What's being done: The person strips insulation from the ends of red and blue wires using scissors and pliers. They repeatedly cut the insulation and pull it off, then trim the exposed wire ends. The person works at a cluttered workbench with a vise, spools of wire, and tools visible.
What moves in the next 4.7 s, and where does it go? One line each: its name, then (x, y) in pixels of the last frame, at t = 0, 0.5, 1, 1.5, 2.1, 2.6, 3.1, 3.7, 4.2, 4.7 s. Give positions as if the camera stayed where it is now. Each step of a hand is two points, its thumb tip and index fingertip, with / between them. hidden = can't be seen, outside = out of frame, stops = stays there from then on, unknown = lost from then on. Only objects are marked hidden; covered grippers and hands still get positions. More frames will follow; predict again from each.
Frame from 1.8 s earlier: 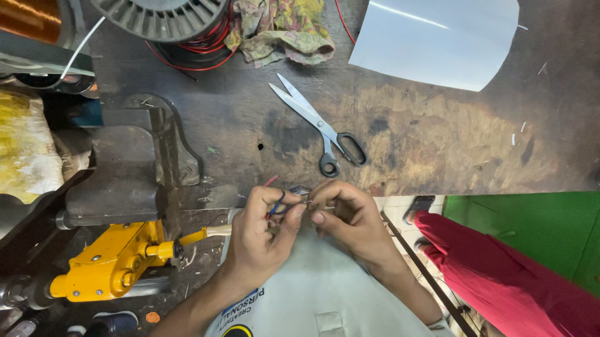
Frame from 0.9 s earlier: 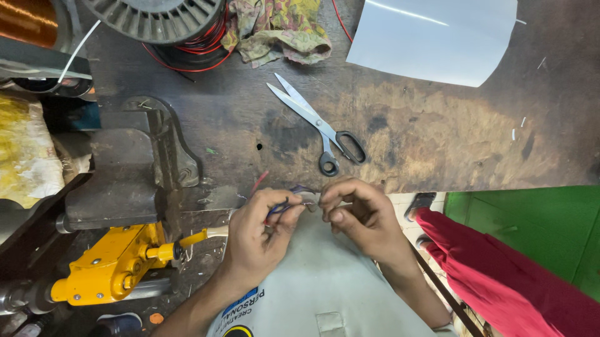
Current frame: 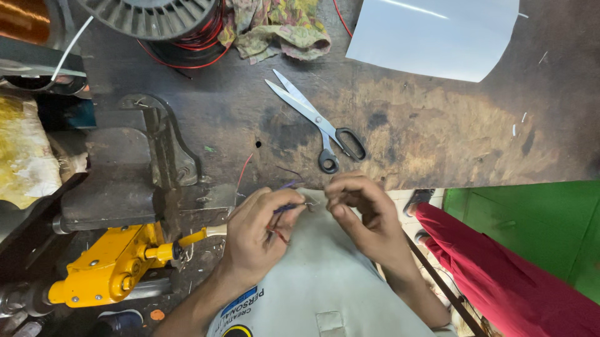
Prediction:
black-handled scissors: (319, 120) (319, 120) (319, 120) (319, 120) (321, 120) (431, 196) (366, 195) (329, 219) (327, 225) (344, 133)
short red wire: (271, 227) (293, 238) (312, 249) (270, 231) (262, 216) (255, 208) (253, 201) (264, 215) (263, 227) (258, 215)
short blue wire: (283, 199) (280, 192) (276, 197) (283, 214) (271, 207) (262, 195) (263, 193) (273, 209) (278, 222) (268, 207)
short black wire: (296, 183) (295, 180) (305, 185) (307, 188) (290, 217) (251, 218) (265, 216) (289, 243) (277, 245) (263, 248)
left hand: (298, 209)/(295, 197) (305, 230)/(314, 212) (313, 241)/(325, 216) (298, 213)/(298, 205) (300, 214)/(294, 201) (292, 203)/(284, 192) (288, 197)/(283, 185) (303, 220)/(301, 208) (308, 236)/(304, 222) (295, 211)/(289, 198)
right hand: (331, 210)/(331, 191) (331, 220)/(330, 207) (326, 218)/(333, 204) (338, 167)/(344, 136) (327, 165)/(341, 120) (355, 232)/(384, 191) (323, 230)/(339, 191) (326, 245)/(335, 185) (327, 241)/(330, 191) (330, 174)/(358, 121)

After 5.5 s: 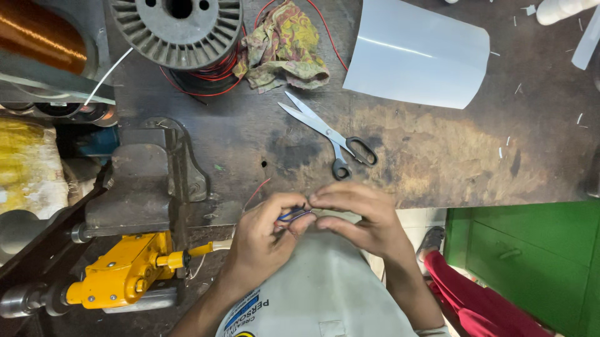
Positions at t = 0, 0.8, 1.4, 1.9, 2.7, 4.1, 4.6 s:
black-handled scissors: (330, 133) (330, 133) (330, 133) (312, 129) (340, 153) (310, 191) (325, 192)
short red wire: (276, 225) (274, 218) hidden hidden (270, 175) (264, 212) (275, 200)
short blue wire: (287, 216) (284, 206) (250, 190) (233, 173) hidden hidden (262, 213)
short black wire: (302, 212) (304, 207) (296, 143) (285, 138) stops
left hand: (311, 220)/(302, 202) (305, 212)/(294, 189) (273, 184)/(246, 155) (249, 167)/(254, 164) (287, 167)/(285, 154) (291, 201)/(285, 181) (295, 199)/(285, 184)
right hand: (321, 226)/(318, 202) (324, 211)/(315, 189) (310, 133)/(310, 127) (324, 158)/(330, 135) (347, 196)/(355, 165) (307, 219)/(321, 190) (315, 218)/(325, 191)

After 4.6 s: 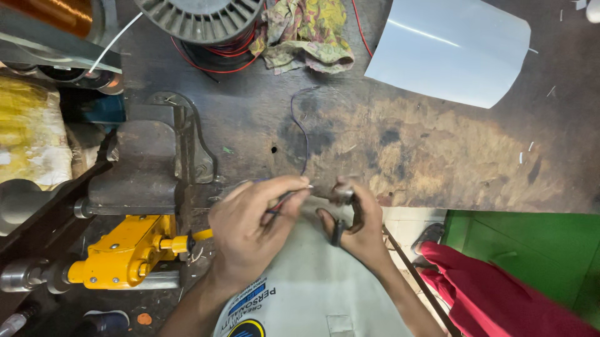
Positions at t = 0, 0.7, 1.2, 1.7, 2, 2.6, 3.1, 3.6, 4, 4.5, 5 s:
black-handled scissors: (340, 195) (387, 152) (395, 163) (412, 140) (363, 190) (345, 195) (354, 190) (354, 190) (343, 190) (336, 193) (337, 197)
short red wire: (284, 198) (303, 202) (313, 196) (304, 192) (298, 191) (309, 190) (310, 180) (293, 186) (300, 189) (316, 200) (317, 195)
short blue wire: (270, 212) (262, 168) (277, 185) hidden hidden hidden hidden hidden (301, 173) (274, 173) (266, 175)
left hand: (306, 198)/(297, 182) (318, 203)/(317, 191) (314, 198)/(308, 186) (316, 196)/(311, 181) (308, 191)/(303, 180) (310, 203)/(296, 183) (304, 198)/(294, 185) (298, 189)/(291, 179) (305, 194)/(298, 181) (311, 204)/(305, 194) (311, 211)/(312, 198)
right hand: (321, 211)/(334, 184) (329, 200)/(350, 163) (326, 203)/(355, 169) (340, 185)/(373, 151) (327, 219)/(360, 166) (338, 210)/(355, 171) (359, 204)/(366, 168) (328, 232)/(351, 157) (325, 220)/(345, 164) (327, 219)/(337, 167) (331, 223)/(338, 174)

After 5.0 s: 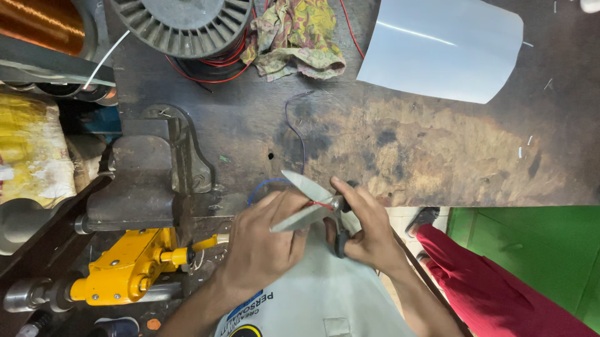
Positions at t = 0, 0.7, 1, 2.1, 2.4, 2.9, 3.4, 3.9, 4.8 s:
black-handled scissors: (334, 205) (340, 218) (375, 167) (343, 200) (342, 200) (342, 204) (340, 217) (368, 195) (343, 202)
short red wire: (314, 203) (320, 200) (310, 188) (312, 201) (316, 199) (314, 202) (311, 204) (302, 200) (313, 194)
short blue wire: (262, 184) hidden hidden (247, 162) (241, 163) (236, 168) (268, 188) (258, 179) (239, 164)
left hand: (308, 219)/(309, 206) (317, 209)/(321, 220) (311, 198)/(325, 199) (316, 218)/(314, 195) (311, 220)/(316, 197) (301, 220)/(308, 200) (307, 219)/(302, 216) (300, 206)/(306, 192) (300, 215)/(308, 199)
right hand: (330, 228)/(336, 179) (367, 281)/(328, 243) (370, 233)/(339, 175) (335, 219)/(352, 174) (334, 218)/(349, 174) (337, 219)/(345, 178) (345, 252)/(346, 208) (337, 231)/(360, 170) (335, 220)/(346, 179)

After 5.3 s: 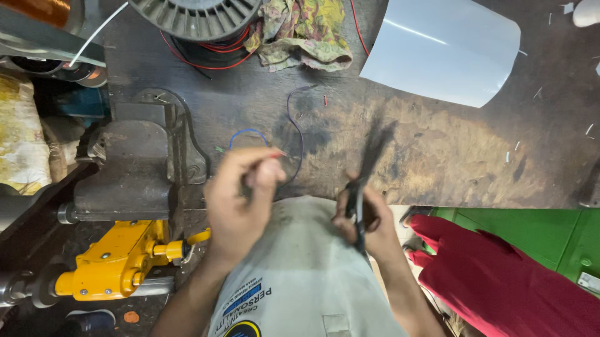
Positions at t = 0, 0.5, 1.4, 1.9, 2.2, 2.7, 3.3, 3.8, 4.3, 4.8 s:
black-handled scissors: (360, 183) (390, 169) (349, 197) (348, 196) (348, 195) (345, 193) (347, 191) (347, 193) (374, 174) (334, 139)
short red wire: (270, 157) (268, 137) (314, 176) (318, 171) (321, 169) (324, 177) (321, 169) (320, 171) (295, 179) (309, 182)
short blue wire: (239, 133) (189, 118) (215, 127) stops
left hand: (273, 165)/(274, 150) (269, 140)/(265, 125) (312, 180)/(311, 169) (313, 180)/(308, 167) (312, 180)/(308, 165) (311, 190)/(310, 175) (309, 192)/(305, 178) (310, 194)/(304, 181) (296, 185)/(289, 173) (306, 188)/(302, 178)
right hand: (332, 222)/(346, 172) (355, 191)/(381, 161) (342, 213)/(357, 177) (340, 213)/(354, 179) (338, 214)/(354, 177) (340, 211)/(355, 172) (347, 213)/(360, 169) (343, 207)/(363, 172) (333, 215)/(377, 152) (344, 179)/(347, 159)

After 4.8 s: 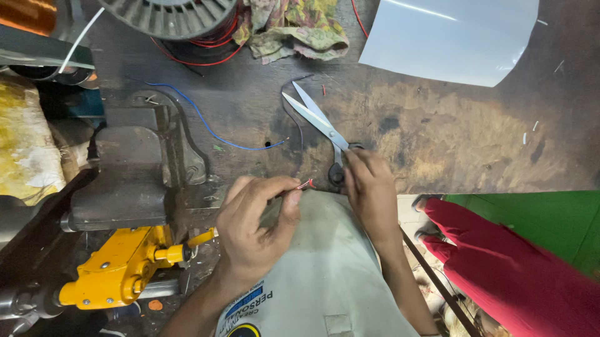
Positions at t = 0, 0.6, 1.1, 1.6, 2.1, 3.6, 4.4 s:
black-handled scissors: (332, 134) (342, 136) (342, 136) (342, 136) (342, 136) (342, 136) (385, 181)
short red wire: (300, 186) (314, 206) (327, 215) (333, 212) (339, 211) (324, 204) (331, 229)
left hand: (298, 193)/(293, 182) (312, 211)/(312, 202) (326, 222)/(320, 213) (328, 221)/(324, 209) (321, 226)/(340, 191) (319, 210)/(317, 197) (326, 222)/(325, 210)
right hand: (345, 174)/(346, 154) (395, 181)/(399, 176) (350, 212)/(355, 195) (342, 219)/(341, 204) (345, 219)/(343, 206) (352, 174)/(361, 158) (342, 225)/(352, 188)

